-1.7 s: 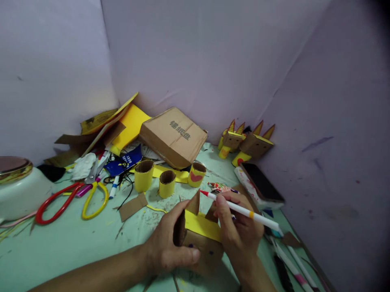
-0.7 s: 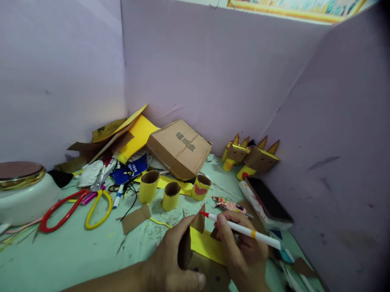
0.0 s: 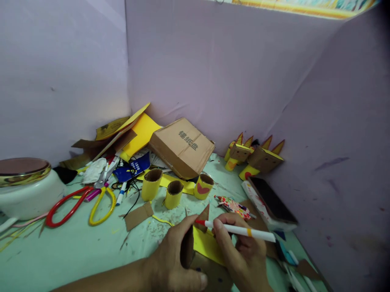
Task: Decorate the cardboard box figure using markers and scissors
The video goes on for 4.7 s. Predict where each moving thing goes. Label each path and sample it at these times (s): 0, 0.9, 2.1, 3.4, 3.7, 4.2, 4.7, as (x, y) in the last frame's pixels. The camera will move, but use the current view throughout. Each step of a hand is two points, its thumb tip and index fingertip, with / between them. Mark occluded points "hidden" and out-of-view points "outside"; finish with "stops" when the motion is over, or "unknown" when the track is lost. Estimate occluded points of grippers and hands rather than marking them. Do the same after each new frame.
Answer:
cardboard box head with yellow top and pointed ears: (207, 257) (205, 247) (206, 249) (205, 251) (206, 250) (207, 252) (204, 243)
white marker with red tip and orange band: (236, 230) (242, 234) (245, 235) (244, 231) (255, 236) (258, 229) (277, 224)
left hand: (208, 289)/(213, 229) (207, 274)/(202, 209) (208, 275)/(207, 216) (207, 276)/(206, 216) (207, 275)/(206, 216) (209, 273)/(209, 214) (201, 257)/(201, 206)
right hand: (215, 219)/(212, 230) (218, 221)/(215, 229) (221, 219)/(217, 225) (221, 217)/(217, 222) (228, 217)/(224, 222) (233, 212)/(230, 215) (257, 203)/(250, 200)

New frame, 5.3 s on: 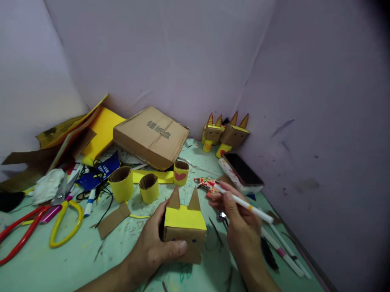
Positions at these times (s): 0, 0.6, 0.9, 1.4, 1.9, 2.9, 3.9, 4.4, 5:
white marker with red tip and orange band: (241, 202) (242, 191) (237, 201) (241, 205) (237, 205) (234, 208) (236, 205) (232, 206) (232, 207)
left hand: (188, 247)/(182, 198) (185, 247)/(183, 198) (185, 247)/(183, 199) (189, 250)/(183, 202) (189, 250)/(183, 201) (190, 253)/(184, 204) stops
right hand: (226, 190)/(219, 185) (225, 183)/(217, 188) (219, 193)/(211, 197) (218, 193)/(212, 198) (216, 193)/(209, 199) (214, 196)/(207, 208) (215, 194)/(209, 200) (211, 196)/(206, 209) (211, 198)/(206, 205)

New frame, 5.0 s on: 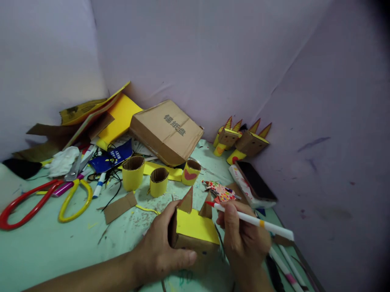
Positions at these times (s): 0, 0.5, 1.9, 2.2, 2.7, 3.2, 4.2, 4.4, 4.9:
white marker with red tip and orange band: (250, 219) (243, 220) (249, 222) (241, 221) (240, 221) (271, 224) (251, 222) (255, 223) (251, 222)
right hand: (227, 205)/(219, 211) (223, 209)/(216, 214) (225, 210)/(218, 216) (220, 212)/(215, 215) (219, 212)/(213, 215) (246, 207)/(233, 207) (228, 211)/(222, 215) stops

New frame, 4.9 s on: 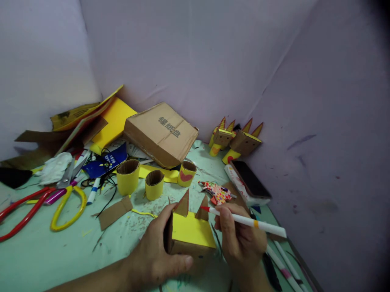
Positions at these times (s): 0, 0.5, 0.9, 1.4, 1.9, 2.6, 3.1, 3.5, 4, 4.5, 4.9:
cardboard box head with yellow top and pointed ears: (191, 241) (191, 241) (190, 240) (183, 234) (181, 242) (185, 247) (187, 250) stops
white marker with red tip and orange band: (244, 221) (249, 220) (247, 222) (222, 216) (220, 217) (256, 215) (256, 222) (250, 222) stops
left hand: (196, 264)/(191, 207) (196, 265)/(190, 208) (193, 261)/(189, 206) (186, 250)/(181, 195) (166, 210)/(159, 180) (190, 265)/(184, 203) (192, 269)/(187, 211) (191, 269)/(186, 212) stops
right hand: (223, 209)/(216, 215) (226, 206)/(218, 209) (225, 211)/(217, 211) (203, 208)/(204, 201) (200, 210)/(203, 206) (235, 202)/(226, 200) (229, 207)/(220, 208) (224, 208)/(215, 209) stops

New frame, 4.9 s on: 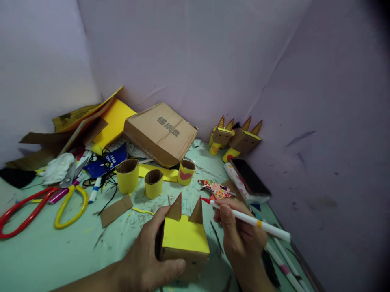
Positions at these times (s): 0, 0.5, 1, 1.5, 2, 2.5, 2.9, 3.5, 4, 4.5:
cardboard box head with yellow top and pointed ears: (185, 247) (185, 248) (184, 246) (184, 246) (183, 245) (182, 241) (183, 240) (182, 240) (177, 235) (187, 264)
white marker with red tip and orange band: (246, 218) (244, 218) (246, 217) (246, 218) (245, 216) (242, 216) (241, 216) (238, 215) (234, 209) (226, 216)
left hand: (188, 265)/(186, 212) (187, 265)/(185, 213) (188, 264)/(185, 210) (190, 263)/(185, 210) (187, 264)/(185, 209) (186, 254)/(186, 205) (184, 254)/(185, 205) (185, 253)/(185, 205) (181, 242)/(178, 198) (167, 213)/(175, 204)
right hand: (223, 206)/(214, 207) (221, 205)/(213, 205) (223, 206)/(216, 205) (222, 206)/(214, 206) (221, 205)/(213, 207) (220, 207)/(213, 207) (219, 206)/(211, 206) (218, 208)/(211, 212) (213, 198)/(210, 196) (199, 227)/(207, 215)

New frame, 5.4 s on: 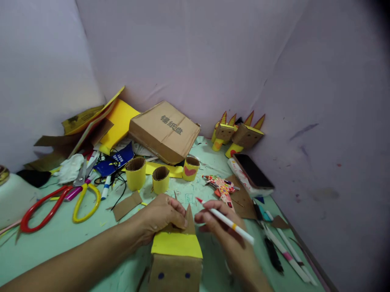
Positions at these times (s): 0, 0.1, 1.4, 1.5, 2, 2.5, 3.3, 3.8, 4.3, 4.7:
cardboard box head with yellow top and pointed ears: (176, 260) (178, 259) (191, 250) (191, 249) (192, 250) stops
white marker with red tip and orange band: (225, 220) (240, 212) (241, 217) (240, 216) (243, 219) (245, 219) (241, 217) (243, 217) (238, 217) (235, 217)
left hand: (188, 225)/(186, 222) (189, 225)/(187, 223) (196, 226)/(194, 227) (196, 226)/(194, 227) (195, 226)/(197, 227) (196, 227)/(195, 229) (197, 226)/(196, 227) stops
right hand: (205, 214)/(205, 209) (220, 203)/(215, 199) (219, 213)/(211, 209) (219, 212)/(211, 209) (220, 213)/(212, 211) (221, 212)/(212, 214) (222, 209)/(214, 224) (222, 212)/(213, 222) (219, 215)/(215, 229) (217, 217)/(213, 232)

